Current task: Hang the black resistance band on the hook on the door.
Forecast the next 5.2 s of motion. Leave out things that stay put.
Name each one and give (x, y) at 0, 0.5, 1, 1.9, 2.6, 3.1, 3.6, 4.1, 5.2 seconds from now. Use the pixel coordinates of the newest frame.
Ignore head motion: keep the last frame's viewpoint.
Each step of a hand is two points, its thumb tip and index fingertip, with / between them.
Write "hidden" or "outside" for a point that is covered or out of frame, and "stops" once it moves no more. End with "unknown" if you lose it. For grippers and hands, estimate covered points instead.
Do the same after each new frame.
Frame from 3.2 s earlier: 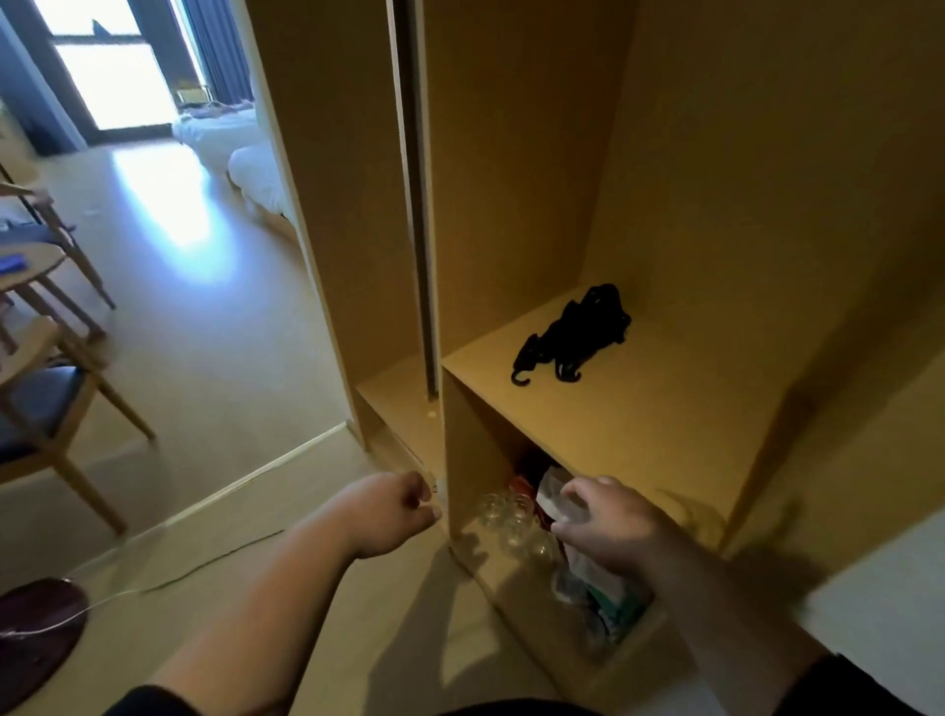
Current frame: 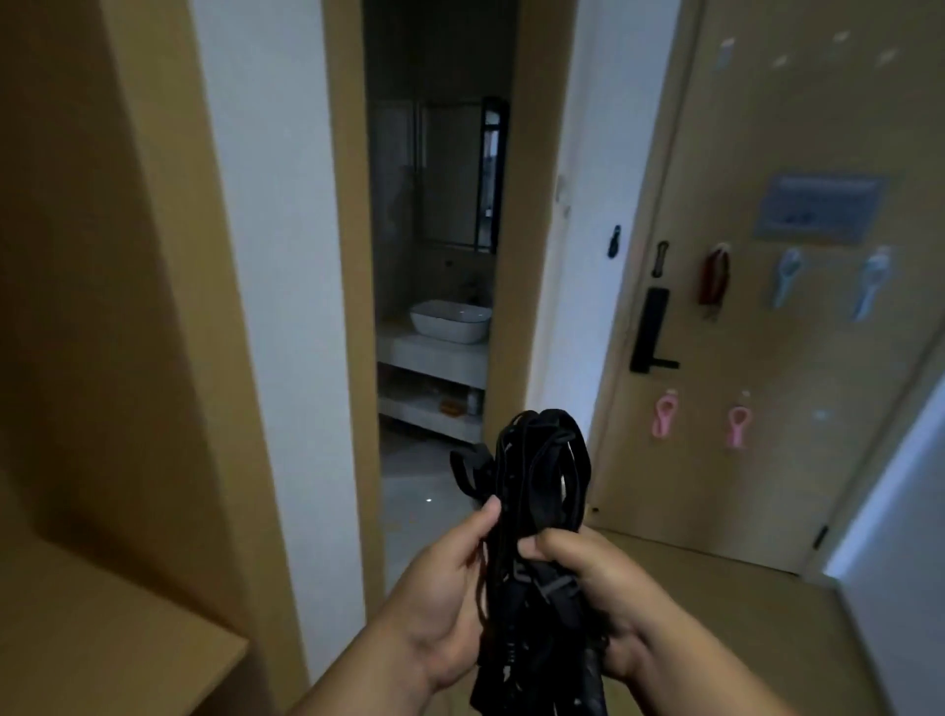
bundle of black hooked elastic bands: (537, 561) (758, 539) (709, 436) (656, 395) (633, 400) (629, 399) (730, 323) hidden hidden
black hooked elastic band: hidden hidden hidden hidden (713, 353) (754, 329) (795, 296) hidden hidden
right hand: (513, 569)/(496, 540) (755, 476)/(764, 445) (698, 367)/(718, 328) (659, 317)/(657, 320) (729, 290)/(714, 296) (775, 274)/(763, 277) (772, 263)/(768, 275) unknown

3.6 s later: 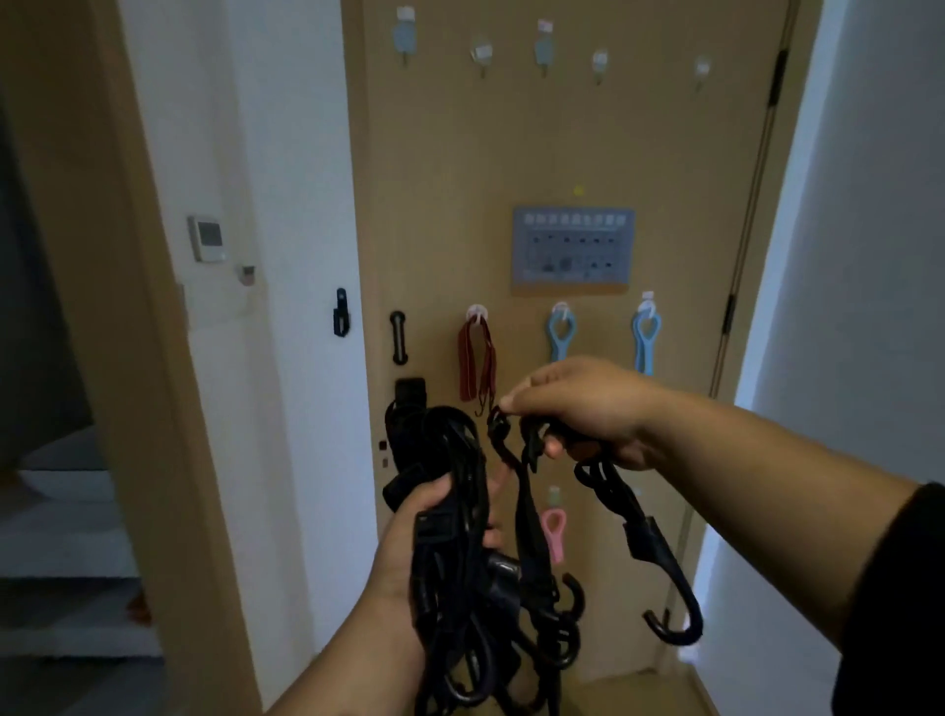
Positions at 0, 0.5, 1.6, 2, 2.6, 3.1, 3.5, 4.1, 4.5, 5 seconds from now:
bundle of black hooked elastic bands: (455, 546) hidden hidden hidden (313, 71) (318, 74) (315, 84) (344, 119) (318, 117) (302, 116)
black hooked elastic band: (569, 450) hidden hidden hidden (436, 71) (435, 57) (424, 64) (396, 112) (406, 132) (406, 132)

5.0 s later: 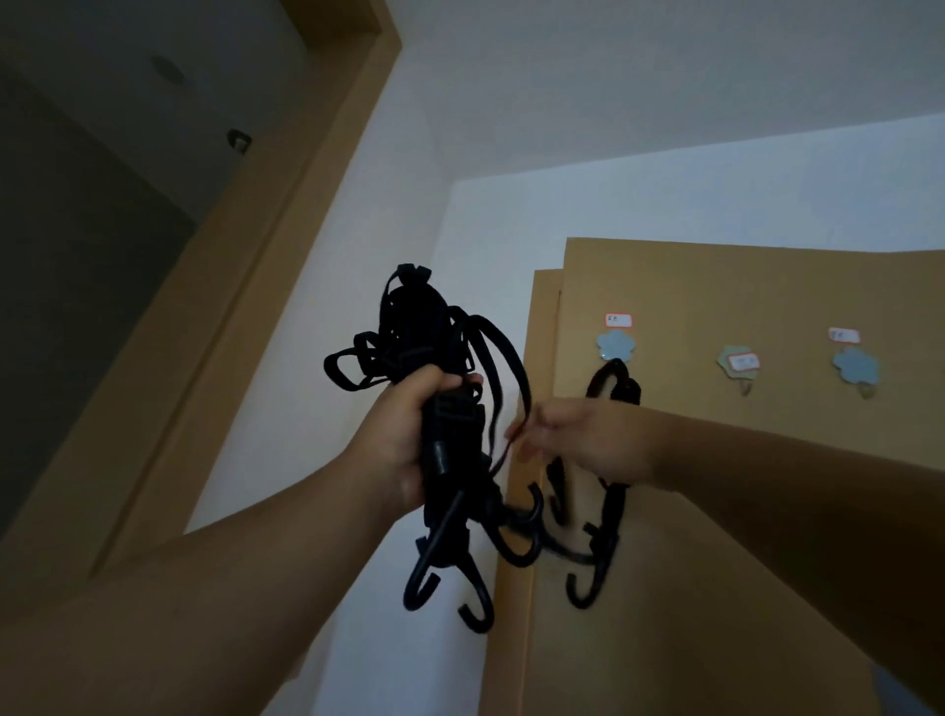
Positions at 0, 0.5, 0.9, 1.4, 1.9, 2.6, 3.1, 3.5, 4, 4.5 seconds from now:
bundle of black hooked elastic bands: (446, 428) (511, 458) (585, 504) (642, 507) (691, 491) (758, 521) (800, 508) (789, 532) outside (924, 485)
black hooked elastic band: hidden hidden (693, 431) (799, 365) outside outside outside outside outside outside
left hand: (465, 381)/(485, 391) (537, 421)/(557, 415) (621, 456)/(633, 458) (687, 481)/(686, 475) (740, 462)/(749, 454) (792, 478)/(819, 485) (821, 449)/(829, 455) (823, 499)/(840, 492) outside outside
right hand: (537, 433)/(513, 444) (557, 370)/(534, 404) (633, 363)/(641, 390) (853, 221)/(827, 258) (927, 269)/(929, 290) outside outside outside outside outside

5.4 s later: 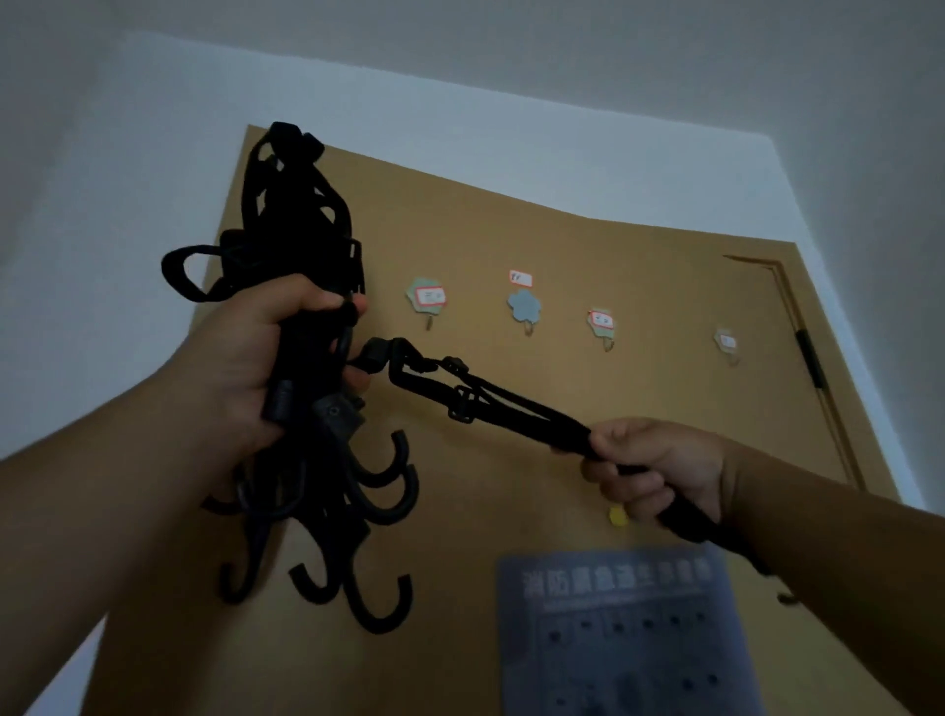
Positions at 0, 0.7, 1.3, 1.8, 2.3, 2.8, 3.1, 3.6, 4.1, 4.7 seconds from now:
bundle of black hooked elastic bands: (303, 354) (125, 379) (195, 432) (173, 453) (70, 462) (28, 542) (179, 554) (461, 596) (861, 590) (848, 648)
black hooked elastic band: (569, 435) (404, 307) (421, 327) (418, 349) (404, 420) (421, 419) stops
left hand: (344, 303)/(366, 303) (176, 327)/(213, 334) (242, 390)/(272, 386) (222, 413)/(260, 400) (141, 397)/(192, 375) (102, 470)/(141, 437) (227, 491)/(239, 476) (523, 553)/(516, 519) (917, 500)/(847, 473) (823, 524)/(786, 538)
right hand: (589, 455)/(563, 457) (408, 291)/(403, 275) (441, 301)/(432, 300) (431, 356)/(425, 329) (413, 357)/(416, 330) (249, 385)/(265, 402) (146, 620)/(217, 530) (534, 592)/(501, 554) (810, 416)/(780, 438) outside

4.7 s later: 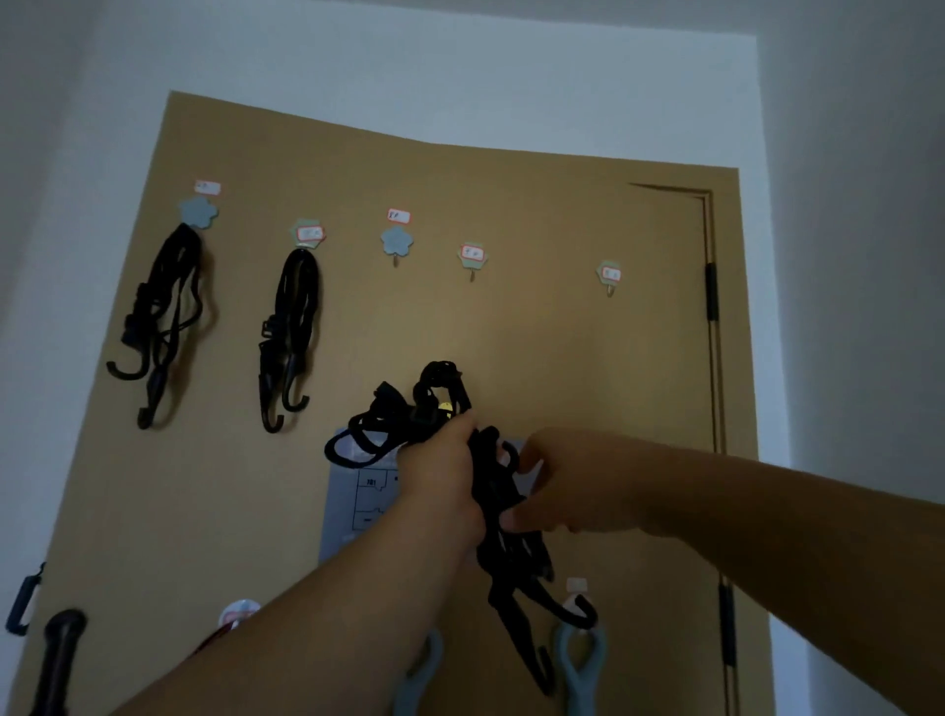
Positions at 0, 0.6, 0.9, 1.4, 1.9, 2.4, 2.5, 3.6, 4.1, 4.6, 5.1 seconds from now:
bundle of black hooked elastic bands: (480, 487) (479, 471) (467, 464) (457, 487) (427, 440) (425, 480) (416, 478) (398, 389) (285, 323) (291, 324) (296, 330)
black hooked elastic band: hidden (551, 455) (566, 406) (571, 332) (598, 503) (563, 513) (612, 472) (517, 425) (408, 338) (402, 299) (378, 324)
left hand: (483, 409)/(480, 420) (518, 398)/(513, 409) (518, 425)/(487, 410) (508, 464)/(468, 416) (473, 421)/(440, 378) (468, 450)/(445, 419) (473, 464)/(430, 414) (425, 364)/(424, 323) (329, 288)/(316, 278) (328, 300)/(326, 286) (332, 304)/(324, 295)
right hand: (499, 514)/(504, 499) (535, 437)/(531, 451) (556, 390)/(561, 419) (635, 332)/(631, 337) (574, 481)/(546, 512) (466, 477)/(478, 485) (565, 527)/(559, 497) (494, 353)/(489, 354) (385, 273)/(393, 279) (386, 242)/(393, 243) (390, 255)/(385, 252)

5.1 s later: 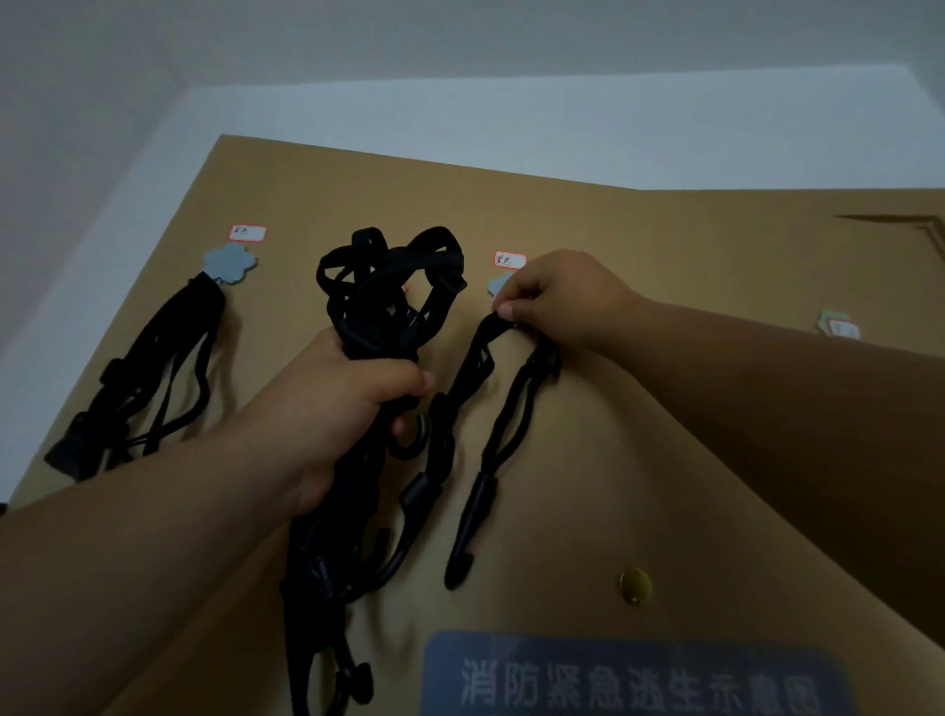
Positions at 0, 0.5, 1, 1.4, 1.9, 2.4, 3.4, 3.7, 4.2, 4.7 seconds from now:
bundle of black hooked elastic bands: (362, 428) (363, 441) (409, 495) (550, 594) (874, 659) (860, 678) (879, 428) outside (786, 230) (636, 250)
black hooked elastic band: (480, 421) (518, 448) (613, 433) stops
black hooked elastic band: hidden hidden hidden (610, 403) (939, 457) outside outside outside (918, 307) (724, 300)
left hand: (430, 378)/(415, 362) (438, 381)/(419, 364) (489, 434)/(475, 393) (636, 532)/(592, 470) outside/(868, 528) (929, 639)/(928, 631) outside outside (814, 284)/(820, 290) (664, 274)/(663, 278)
right hand: (506, 307)/(495, 305) (510, 332)/(507, 323) (529, 293)/(523, 340) (581, 351)/(570, 397) (862, 263)/(812, 317) outside outside outside (910, 282)/(865, 309) (729, 274)/(722, 288)

